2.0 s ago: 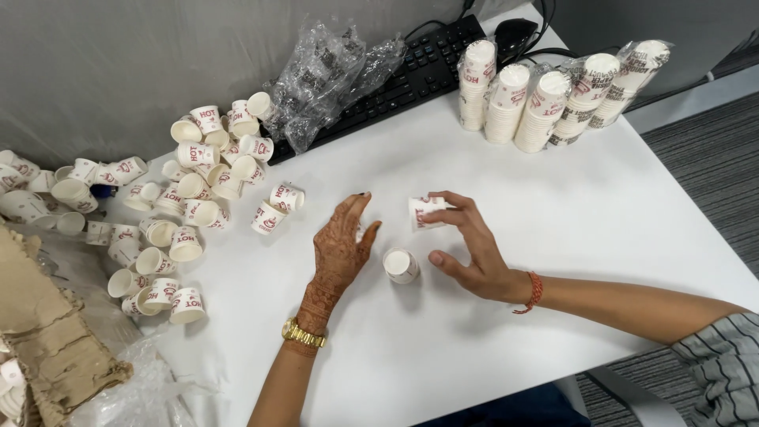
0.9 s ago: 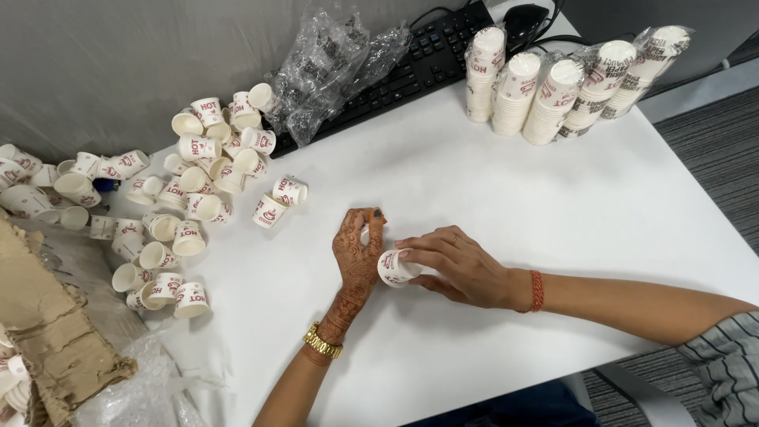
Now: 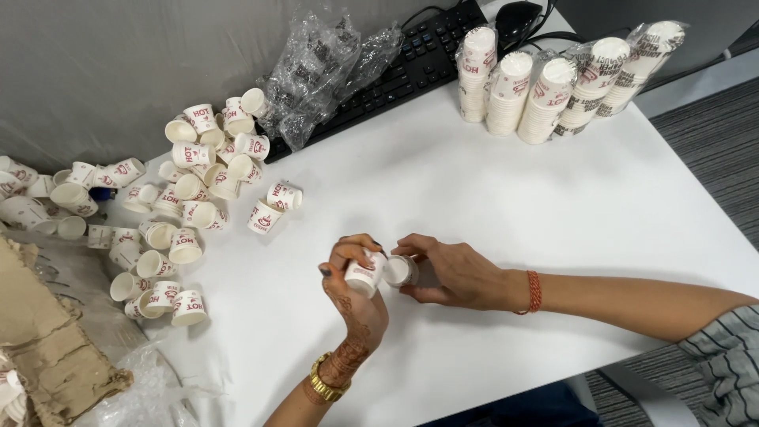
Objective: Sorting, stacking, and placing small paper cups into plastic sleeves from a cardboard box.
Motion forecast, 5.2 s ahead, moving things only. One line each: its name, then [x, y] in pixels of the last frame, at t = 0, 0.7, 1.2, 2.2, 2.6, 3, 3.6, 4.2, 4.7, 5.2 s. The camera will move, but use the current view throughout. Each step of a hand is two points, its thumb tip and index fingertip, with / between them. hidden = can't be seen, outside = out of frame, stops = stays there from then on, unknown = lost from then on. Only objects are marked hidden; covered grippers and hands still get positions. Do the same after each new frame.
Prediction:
short stack of white paper cups: [401, 273] [401, 273] [401, 273] [401, 273] [401, 273] [360, 316] [413, 406] hidden hidden hidden
white paper cup with red print: [365, 273] [406, 269] hidden hidden hidden hidden hidden hidden hidden hidden
white paper cup with red print: [283, 197] [283, 197] [287, 196] [394, 237] [418, 235] [381, 292] [387, 288] [408, 293] stops
white paper cup with red print: [263, 218] [263, 218] [268, 210] [367, 236] [354, 226] [365, 232] [350, 225] [351, 230] [349, 229] [380, 243]
left hand: [331, 263]/[369, 267] [424, 261]/[413, 252] [300, 208]/[266, 185] [389, 251]/[380, 217] [386, 236]/[360, 203] [394, 238]/[368, 211] [375, 221]/[352, 201] [385, 228]/[358, 205] [386, 229]/[357, 206] [406, 250]/[392, 224]
right hand: [409, 296]/[406, 241] [422, 301]/[402, 237] [408, 298]/[396, 250] [410, 261]/[405, 229] [425, 248]/[422, 224] [408, 316]/[406, 296] [403, 309]/[382, 291] outside/[412, 422] [423, 412]/[408, 408] [407, 246]/[395, 222]

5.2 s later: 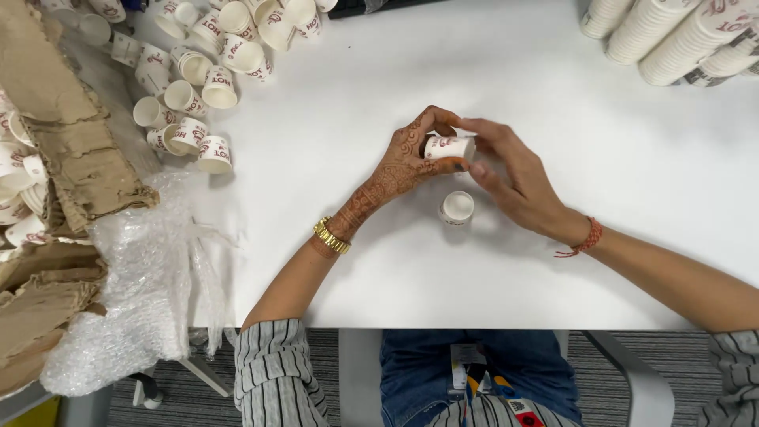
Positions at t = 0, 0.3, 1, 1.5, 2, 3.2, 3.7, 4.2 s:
white paper cup with red print: [446, 148] [434, 142] [455, 178] [462, 190] hidden [453, 193] stops
white paper cup with red print: [467, 149] [456, 162] [456, 216] hidden hidden hidden hidden hidden
left hand: [469, 166]/[460, 132] [457, 135]/[433, 126] [472, 197]/[451, 157] [473, 188]/[455, 167] [487, 196]/[466, 173] unknown
right hand: [479, 160]/[473, 127] [463, 168]/[466, 133] [459, 235]/[454, 186] [458, 219]/[465, 162] [457, 227]/[453, 154] [494, 175]/[478, 140] [485, 184]/[471, 152] [476, 178]/[463, 152]

